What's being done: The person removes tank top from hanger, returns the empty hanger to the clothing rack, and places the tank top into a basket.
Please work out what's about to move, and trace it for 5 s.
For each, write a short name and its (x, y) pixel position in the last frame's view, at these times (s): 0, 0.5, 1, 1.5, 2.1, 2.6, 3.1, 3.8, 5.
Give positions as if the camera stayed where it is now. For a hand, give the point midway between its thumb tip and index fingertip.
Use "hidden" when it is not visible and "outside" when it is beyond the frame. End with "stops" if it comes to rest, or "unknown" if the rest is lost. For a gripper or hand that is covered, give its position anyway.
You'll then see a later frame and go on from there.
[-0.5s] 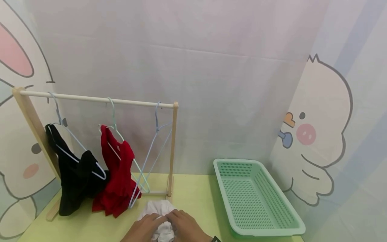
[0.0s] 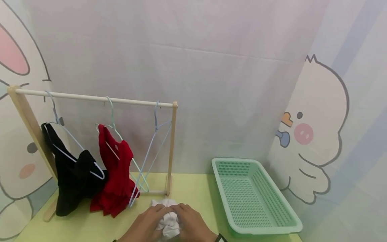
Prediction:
white tank top: (168, 219) (184, 202) (201, 191) (217, 183) (234, 180) (243, 179) (249, 183) (252, 191) (250, 206)
left hand: (172, 220) (186, 201) (203, 189) (219, 182) (234, 175) (243, 173) (250, 177) (254, 183) (252, 199)
right hand: (172, 219) (192, 201) (211, 190) (224, 183) (242, 178) (250, 176) (258, 182) (262, 188) (257, 205)

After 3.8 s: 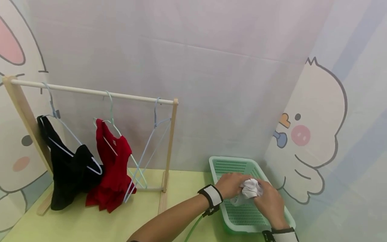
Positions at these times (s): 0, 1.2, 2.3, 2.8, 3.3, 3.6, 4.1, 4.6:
white tank top: (249, 190) (245, 205) (244, 212) (244, 211) (244, 210) (243, 209) (240, 208) (238, 207)
left hand: (250, 183) (248, 198) (242, 209) (242, 212) (244, 211) (244, 209) (234, 212) (198, 225)
right hand: (258, 188) (253, 204) (247, 211) (251, 215) (251, 212) (251, 211) (248, 200) (243, 198)

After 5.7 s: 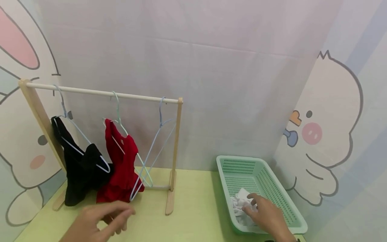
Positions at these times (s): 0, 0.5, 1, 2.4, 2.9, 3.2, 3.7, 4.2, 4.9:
mint green hanger: (127, 139) (127, 139) (127, 139) (122, 139) (118, 138) (115, 138) (111, 139) stops
left hand: (135, 211) (122, 150) (126, 134) (125, 130) (121, 128) (117, 130) (117, 130) (117, 129) (117, 125)
right hand: (246, 201) (245, 202) (245, 203) (245, 204) (244, 205) (245, 205) (245, 206) (245, 207) (245, 210)

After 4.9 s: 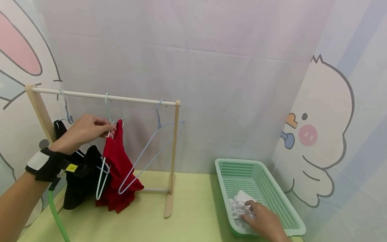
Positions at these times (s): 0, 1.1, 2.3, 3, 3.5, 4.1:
red tank top: (119, 173) (114, 169) (100, 182) (100, 198) (101, 210) (104, 219)
mint green hanger: (109, 143) (103, 138) (83, 156) (84, 171) (86, 187) (85, 197)
left hand: (117, 127) (114, 122) (92, 148) (91, 167) (90, 184) (90, 201)
right hand: (243, 211) (243, 210) (243, 210) (240, 201) (192, 200) (145, 196)

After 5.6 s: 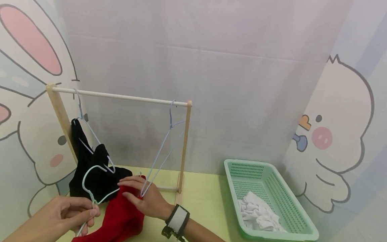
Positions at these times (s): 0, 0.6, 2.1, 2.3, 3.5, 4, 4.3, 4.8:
mint green hanger: (99, 204) (100, 206) (96, 211) (96, 212) hidden (92, 211) (95, 210) (105, 204)
left hand: (103, 212) (104, 213) (100, 219) (99, 221) unknown
right hand: (124, 188) (130, 188) (140, 183) (141, 183) (146, 184) (147, 185) (147, 186) (148, 189)

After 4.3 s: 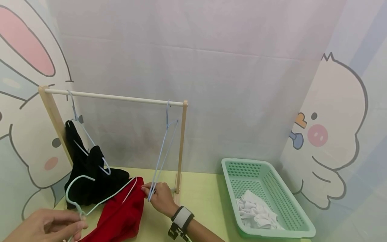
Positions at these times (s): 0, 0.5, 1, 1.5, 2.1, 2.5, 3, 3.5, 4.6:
red tank top: (121, 216) (122, 216) (121, 216) (121, 216) (122, 216) (122, 215) (123, 215) (124, 214) (125, 209)
mint green hanger: (91, 213) (100, 206) (106, 201) (111, 198) (113, 193) (113, 192) (118, 187) (121, 184) (121, 174)
left hand: (92, 222) (103, 213) (107, 206) (111, 199) (114, 194) (115, 191) (121, 186) (126, 181) (129, 167)
right hand: (144, 187) (145, 190) (140, 197) (137, 202) (138, 204) (138, 205) (137, 208) (134, 215) (125, 241)

